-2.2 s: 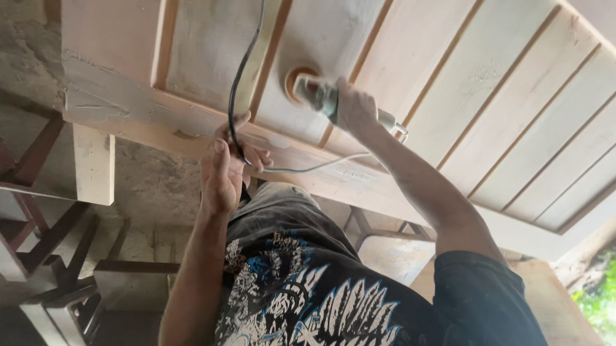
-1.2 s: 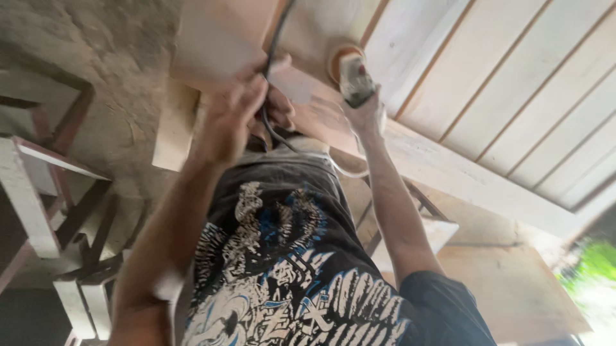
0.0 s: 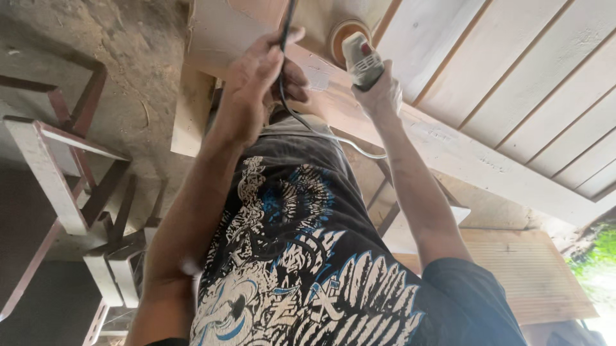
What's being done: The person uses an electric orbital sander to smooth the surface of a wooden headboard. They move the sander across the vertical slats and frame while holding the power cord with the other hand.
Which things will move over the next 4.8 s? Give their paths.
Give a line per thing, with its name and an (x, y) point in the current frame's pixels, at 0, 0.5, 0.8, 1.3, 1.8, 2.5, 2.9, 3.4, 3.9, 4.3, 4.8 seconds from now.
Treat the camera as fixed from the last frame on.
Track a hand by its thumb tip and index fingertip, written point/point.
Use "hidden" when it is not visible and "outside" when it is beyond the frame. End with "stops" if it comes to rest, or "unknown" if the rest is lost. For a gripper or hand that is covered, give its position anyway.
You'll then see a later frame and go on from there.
electric sander with orange disc: (364, 65) (331, 47) (362, 66) (350, 46) (373, 3) (363, 13) outside (347, 53) (372, 16) (343, 44) (388, 16)
black power cord: (281, 58) (279, 54) (276, 57) (279, 59) (281, 54) (281, 50) (277, 50) (280, 50) (283, 49) (289, 51) (290, 48)
left hand: (276, 58)/(297, 43) (271, 50)/(292, 31) (267, 58)/(290, 39) (272, 59)/(294, 41) (277, 57)/(298, 41) (274, 52)/(297, 38) (272, 48)/(295, 34) (273, 51)/(297, 39) (276, 51)/(299, 38) (281, 51)/(305, 38) (286, 51)/(304, 31)
right hand: (353, 91)/(379, 74) (327, 72)/(349, 49) (354, 88)/(375, 64) (347, 66)/(369, 45) (362, 32)/(391, 6) (359, 39)/(382, 10) (369, 19)/outside (355, 64)/(365, 48) (361, 42)/(389, 17) (347, 64)/(363, 37) (370, 27)/(401, 4)

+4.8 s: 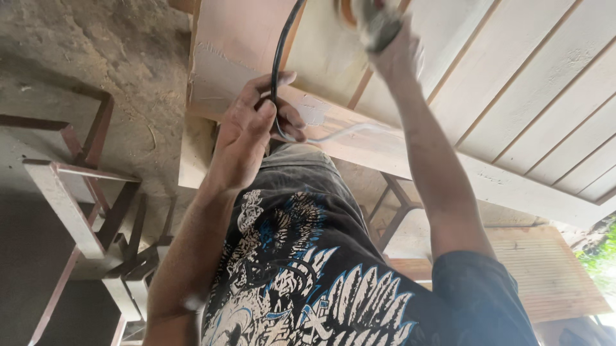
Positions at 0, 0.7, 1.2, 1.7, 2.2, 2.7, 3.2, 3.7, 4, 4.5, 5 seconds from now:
electric sander with orange disc: (380, 27) (392, 50) (378, 72) (395, 35) (355, 67) (386, 18) (340, 59) (339, 67) (339, 72) outside outside
black power cord: (274, 97) (318, 96) (320, 98) (329, 97) (320, 91) (322, 82) (257, 69) (280, 59) (286, 61) (297, 45) (286, 40)
left hand: (270, 104)/(288, 76) (312, 105)/(329, 82) (318, 104)/(335, 81) (327, 108)/(339, 83) (322, 100)/(331, 74) (319, 93)/(333, 63) (262, 99)/(263, 39) (288, 103)/(291, 37) (293, 98)/(295, 36) (311, 103)/(306, 16) (330, 90)/(304, 16)
right hand: (362, 39)/(393, 14) (378, 66)/(403, 47) (371, 91)/(395, 72) (384, 56)/(415, 34) (353, 88)/(379, 55) (385, 18)/(397, 21) (347, 75)/(361, 51) (395, 0)/outside (345, 84)/(359, 63) outside outside

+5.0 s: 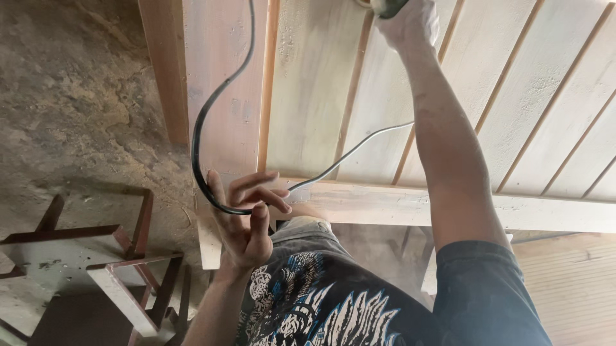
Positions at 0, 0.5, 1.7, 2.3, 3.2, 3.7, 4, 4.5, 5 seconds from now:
electric sander with orange disc: (387, 7) outside outside outside (340, 71) (359, 8) (351, 56) (341, 64) outside
black power cord: (206, 190) (175, 202) (209, 198) (220, 200) (199, 202) (210, 196) (198, 195) (207, 196) (208, 190)
left hand: (258, 205)/(212, 174) (235, 206)/(178, 185) (258, 207)/(212, 186) (267, 209)/(222, 183) (237, 206)/(190, 177) (247, 201)/(201, 171) (234, 196)/(189, 166) (244, 199)/(194, 167) (243, 195)/(197, 163)
right hand: (377, 19)/outside (342, 1)/outside (365, 10)/outside (396, 17)/outside (349, 91)/(359, 68) (362, 43)/(380, 7) (351, 80)/(366, 47) (346, 79)/(360, 57) (358, 24)/outside

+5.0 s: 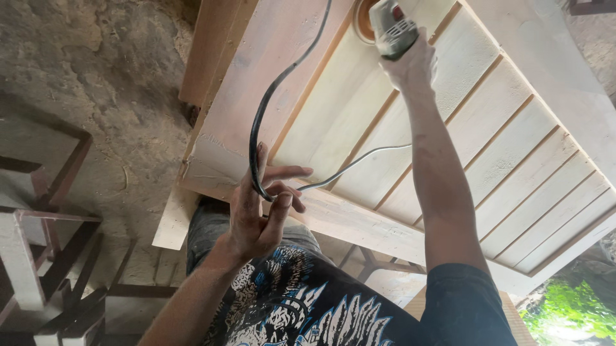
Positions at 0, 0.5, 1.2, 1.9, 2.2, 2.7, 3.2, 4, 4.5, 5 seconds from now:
electric sander with orange disc: (394, 35) (402, 16) (378, 53) (355, 102) (385, 49) (404, 14) (330, 126) (333, 114) (405, 22) (385, 95)
black power cord: (255, 176) (252, 170) (251, 191) (247, 168) (251, 161) (259, 158) (263, 156) (266, 150) (264, 145) (271, 155)
left hand: (285, 190)/(259, 145) (283, 185)/(261, 143) (276, 204)/(255, 162) (279, 199)/(258, 152) (282, 190)/(265, 143) (288, 186)/(270, 138) (291, 181)/(274, 130) (298, 180)/(278, 128) (295, 176)/(276, 122) (299, 189)/(285, 138)
right hand: (381, 63)/(408, 39) (386, 46)/(415, 30) (373, 79)/(398, 55) (358, 121)/(373, 104) (379, 76)/(402, 52) (391, 46)/(420, 23) (336, 137)/(347, 118) (343, 128)/(355, 108) (393, 37)/(420, 19) (404, 95)/(393, 89)

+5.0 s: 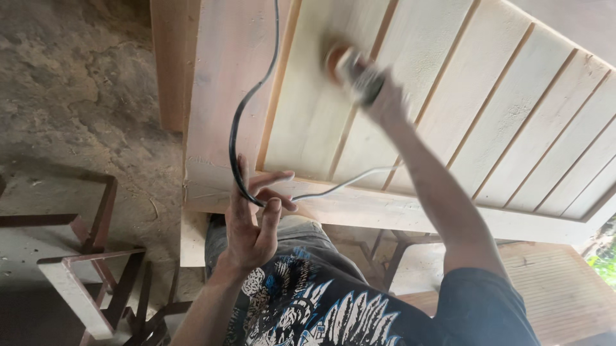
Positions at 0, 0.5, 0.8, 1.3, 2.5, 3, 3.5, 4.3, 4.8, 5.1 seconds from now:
electric sander with orange disc: (364, 80) (373, 65) (387, 37) (342, 100) hidden (328, 51) (362, 12) (338, 109) outside (411, 6)
black power cord: (237, 175) (257, 174) (262, 169) (262, 168) (263, 162) (254, 162) (259, 176) (255, 170) (243, 165) (245, 169)
left hand: (274, 198)/(242, 158) (293, 200)/(267, 158) (297, 196)/(272, 156) (297, 197)/(272, 156) (297, 189)/(271, 148) (288, 202)/(260, 163) (288, 211)/(266, 176) (288, 206)/(265, 171) (279, 195)/(251, 156) (282, 195)/(255, 154)
right hand: (380, 75)/(371, 71) (370, 85)/(391, 60) (380, 52)/(404, 31) (347, 117)/(361, 95) unknown

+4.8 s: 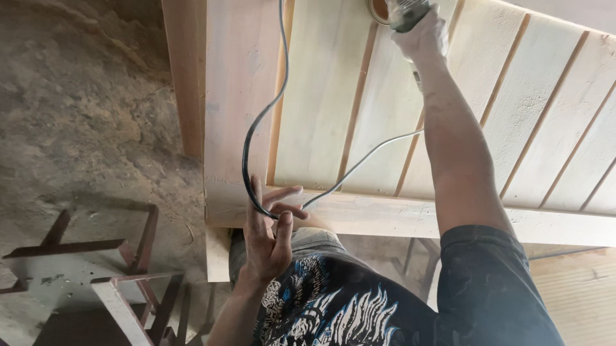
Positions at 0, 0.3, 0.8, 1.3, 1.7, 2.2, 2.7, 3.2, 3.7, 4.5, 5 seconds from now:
electric sander with orange disc: (407, 13) (412, 19) (398, 49) (348, 168) (371, 88) (319, 143) (292, 141) (301, 83) (286, 120) (276, 162) (285, 129)
black power cord: (248, 186) (250, 191) (247, 189) (263, 198) (255, 202) (226, 214) (400, 225) (518, 243) (445, 224) (412, 214) (404, 210)
left hand: (284, 213)/(255, 178) (285, 213)/(256, 177) (283, 212)/(252, 177) (294, 220)/(266, 184) (289, 219)/(259, 184) (237, 228)/(229, 196) (368, 283)/(388, 253) outside (470, 317)/(493, 305) (434, 295)/(422, 284) (423, 292)/(416, 281)
right hand: (393, 38)/(422, 16) (398, 46)/(427, 27) (385, 67)/(407, 42) (357, 179)/(364, 161) (369, 109)/(385, 82) (316, 163)/(328, 137) (300, 153)/(297, 124) (296, 102)/(309, 70) (297, 138)/(298, 109) (289, 175)/(286, 151) (288, 144)/(293, 118)

